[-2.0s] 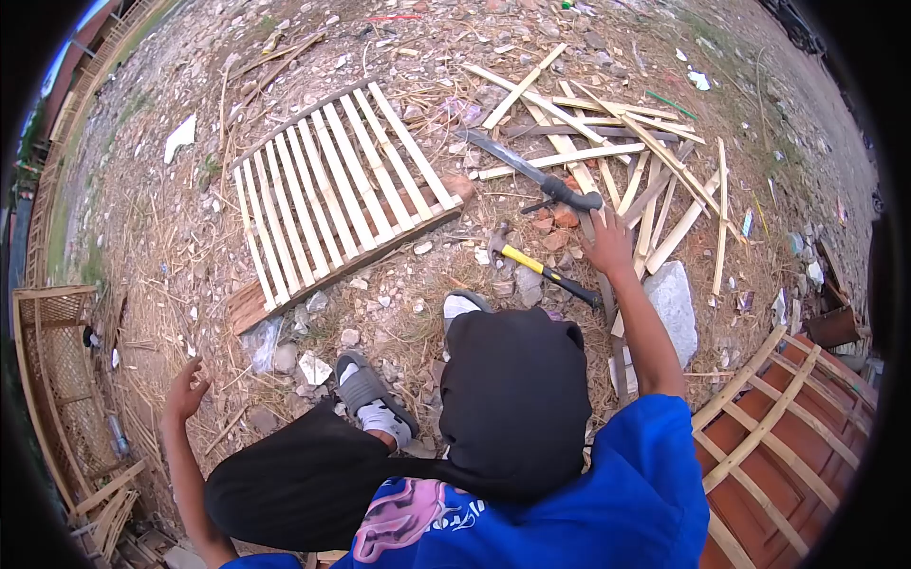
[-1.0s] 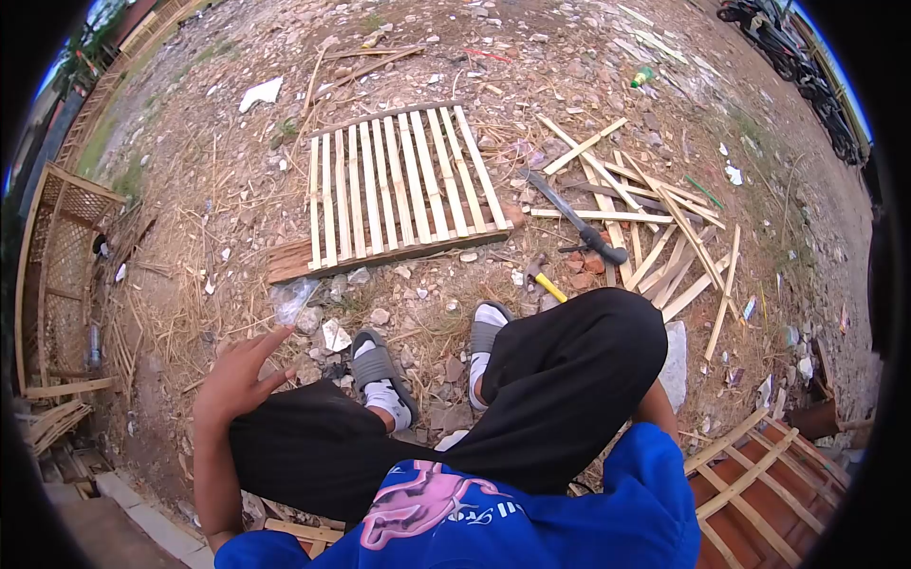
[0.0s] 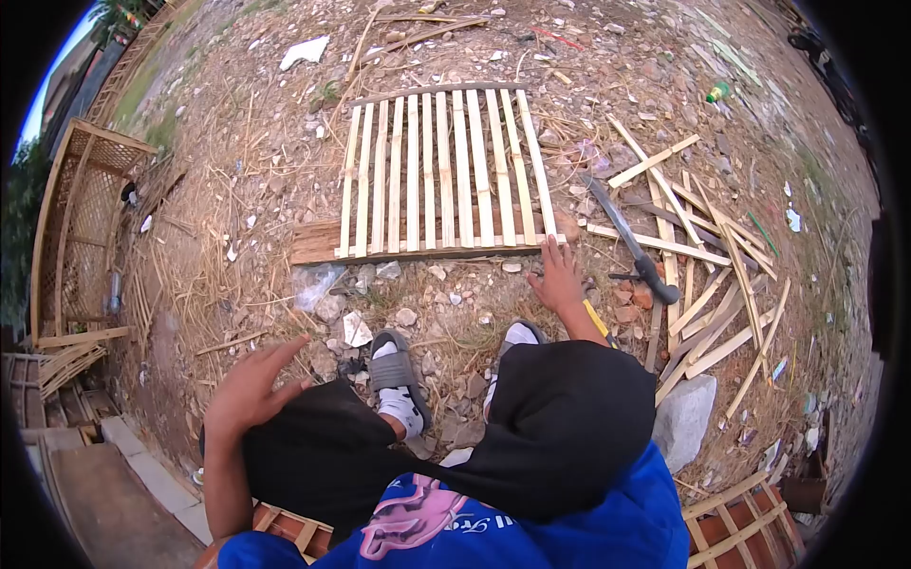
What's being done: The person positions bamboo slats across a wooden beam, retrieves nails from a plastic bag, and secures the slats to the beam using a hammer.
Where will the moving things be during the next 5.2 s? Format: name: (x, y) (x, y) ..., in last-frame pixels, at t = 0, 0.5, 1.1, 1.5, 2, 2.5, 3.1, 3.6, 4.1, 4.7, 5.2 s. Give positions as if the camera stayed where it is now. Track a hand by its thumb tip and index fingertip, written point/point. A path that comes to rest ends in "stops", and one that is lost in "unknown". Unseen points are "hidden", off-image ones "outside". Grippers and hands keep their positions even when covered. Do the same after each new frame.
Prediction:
bamboo cross strip with a brown outer face: (450, 245) (450, 245) (450, 245) (450, 245) (450, 245) (450, 245) (450, 245) (450, 245) (450, 248) (450, 266) (454, 251)
left hand: (307, 386)/(303, 337) (306, 388)/(306, 339) (306, 389)/(305, 340) (306, 386)/(305, 338) (306, 383)/(304, 337) (305, 386)/(303, 337) (298, 436)/(336, 419) (259, 310)/(262, 297) (349, 267)/(336, 235) (335, 273)/(331, 253) (338, 252)/(332, 233)
right hand: (531, 277)/(546, 242) (537, 283)/(546, 241) (541, 274)/(543, 241) (541, 275)/(543, 241) (540, 280)/(542, 241) (539, 284)/(542, 241) (540, 282)/(541, 241) (556, 245)/(565, 221) (561, 258)/(563, 226) (563, 264)/(562, 242) (561, 240)/(565, 236)

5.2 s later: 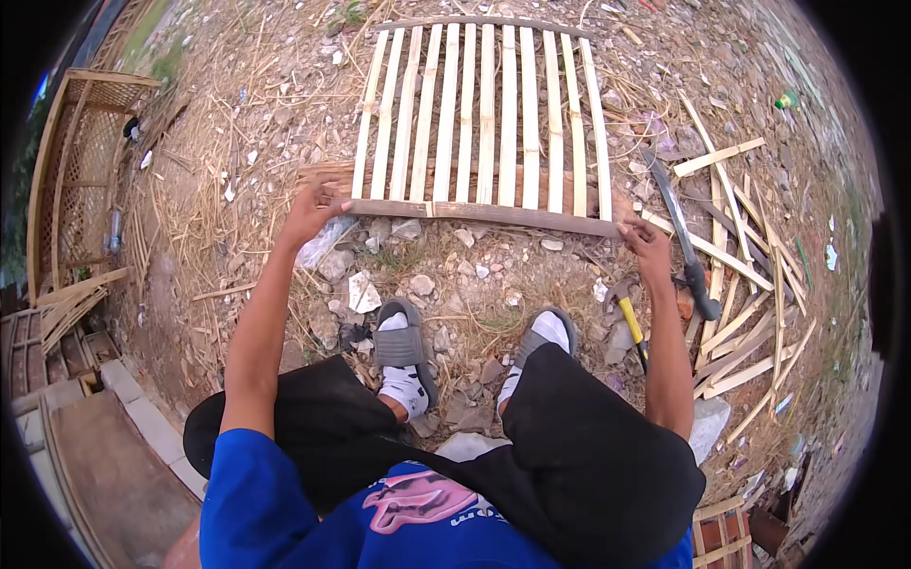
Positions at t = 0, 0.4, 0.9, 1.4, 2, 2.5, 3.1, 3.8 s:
left hand: (347, 206)/(341, 182) (356, 185)/(348, 176) (353, 187)/(339, 187) (345, 194)/(341, 193) (343, 196)/(335, 195) (345, 200)/(327, 199) (342, 193)/(339, 209) (343, 196)/(331, 197)

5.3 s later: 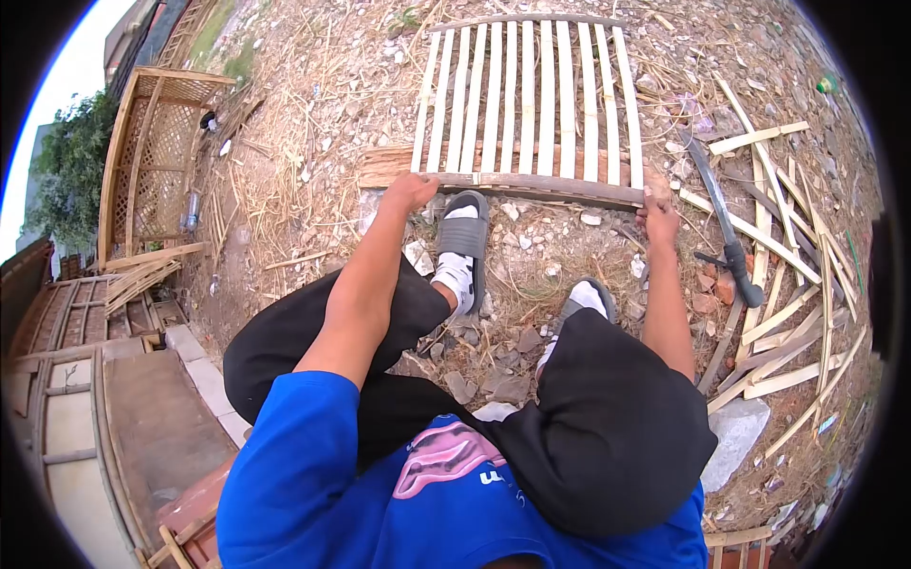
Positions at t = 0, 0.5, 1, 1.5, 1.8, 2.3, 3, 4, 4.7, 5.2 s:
left hand: (436, 178)/(419, 188) (439, 197)/(422, 189) (421, 203)/(422, 183) (424, 201)/(418, 190) (430, 200)/(422, 180) (431, 201)/(422, 177) (415, 238)/(412, 206) (394, 206)/(393, 197) (389, 205)/(390, 203) (351, 168)/(355, 157)
right hand: (645, 189)/(644, 204) (644, 191)/(645, 205) (648, 192)/(650, 205) (647, 192)/(652, 211) (646, 191)/(662, 204) (628, 216)/(638, 190) (628, 222)/(638, 193) (782, 297)/(785, 279) (672, 314)/(679, 301) (642, 308)/(648, 296)

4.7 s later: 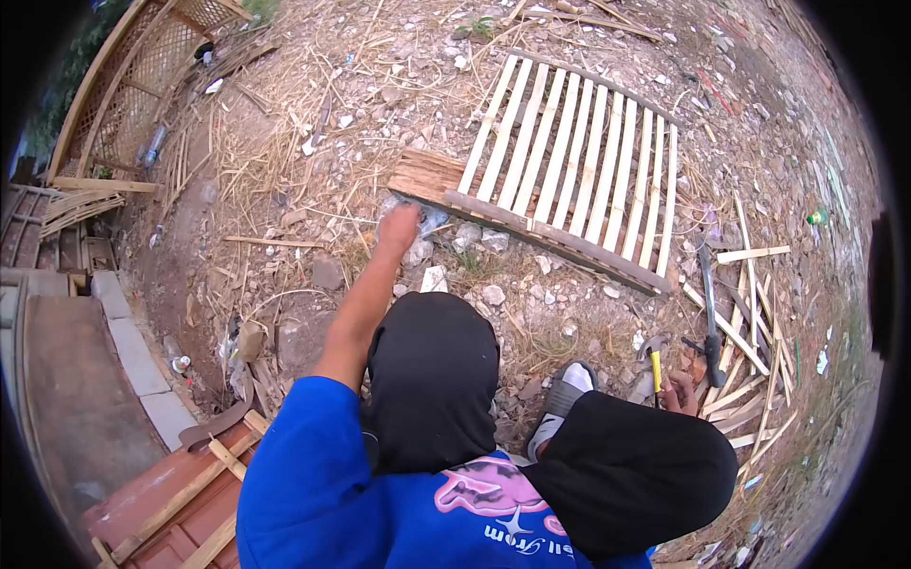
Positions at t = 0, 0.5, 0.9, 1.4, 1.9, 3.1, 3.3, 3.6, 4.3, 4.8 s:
claw hammer with a yellow and black handle: (656, 371) (662, 363) (664, 368) (669, 366) (672, 369) (689, 354) (687, 336) (692, 318) (691, 311) (688, 310)
small metal nail: hidden hidden (627, 217) (671, 256) (678, 280) (667, 282) stops
left hand: (416, 217)/(415, 215) (429, 174)/(435, 162) (624, 234)/(633, 203) (674, 265)/(674, 260) (672, 281)/(676, 277) (664, 284)/(668, 280) stops
right hand: (666, 387)/(670, 377) (643, 378)/(646, 368) (633, 371)/(636, 360) (650, 371)/(654, 363) (657, 395)/(671, 383) (674, 371)/(674, 370) (670, 355)/(669, 352) (677, 338)/(678, 333) (678, 332)/(680, 326) (674, 332)/(677, 326)

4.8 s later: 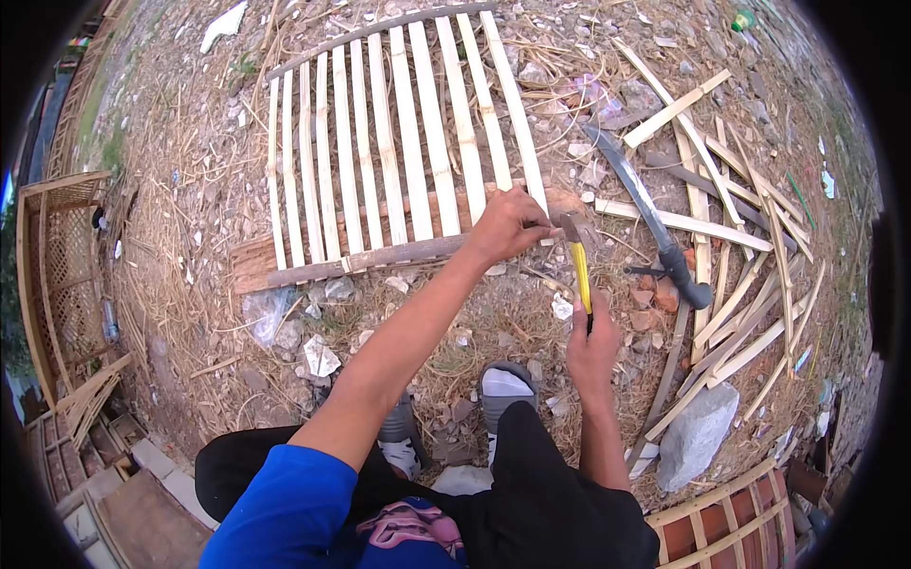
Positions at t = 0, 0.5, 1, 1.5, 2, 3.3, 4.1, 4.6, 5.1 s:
claw hammer with a yellow and black handle: (581, 273) (580, 277) (574, 279) (586, 273) (606, 287) (584, 278) (572, 278) (574, 275) (604, 272)
left hand: (549, 234)/(545, 228) (551, 234)/(545, 229) (547, 235)/(544, 231) (548, 236)/(545, 230) (546, 236)/(542, 229) (549, 243)/(547, 222) (516, 208)/(517, 188) (496, 218)/(512, 192) (493, 218)/(510, 193)

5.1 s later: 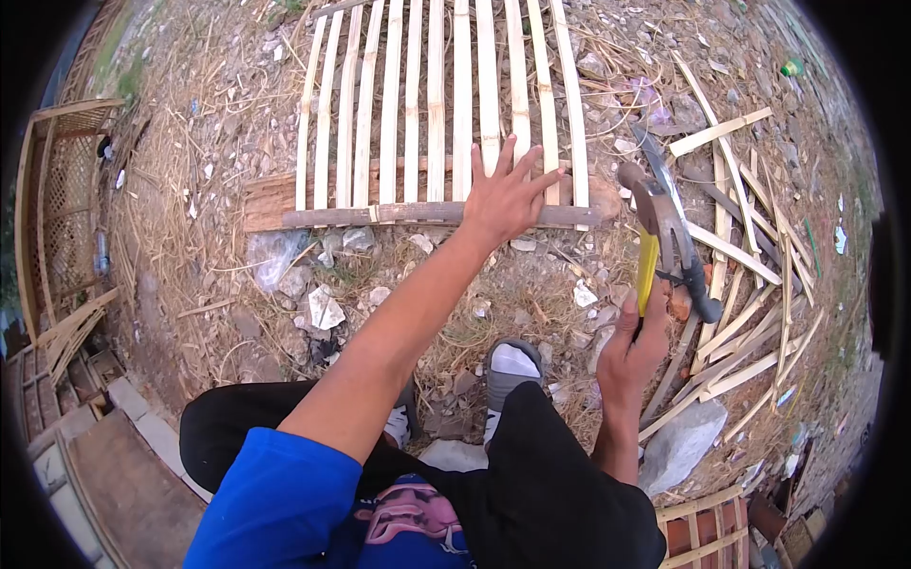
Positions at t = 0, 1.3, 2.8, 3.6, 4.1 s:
claw hammer with a yellow and black handle: (648, 266) (642, 272) (690, 335) (721, 357) (663, 265)
right hand: (629, 300)/(643, 273) (624, 302)/(627, 296) (656, 316)/(645, 307) (683, 330)/(673, 313) (635, 295)/(632, 292)

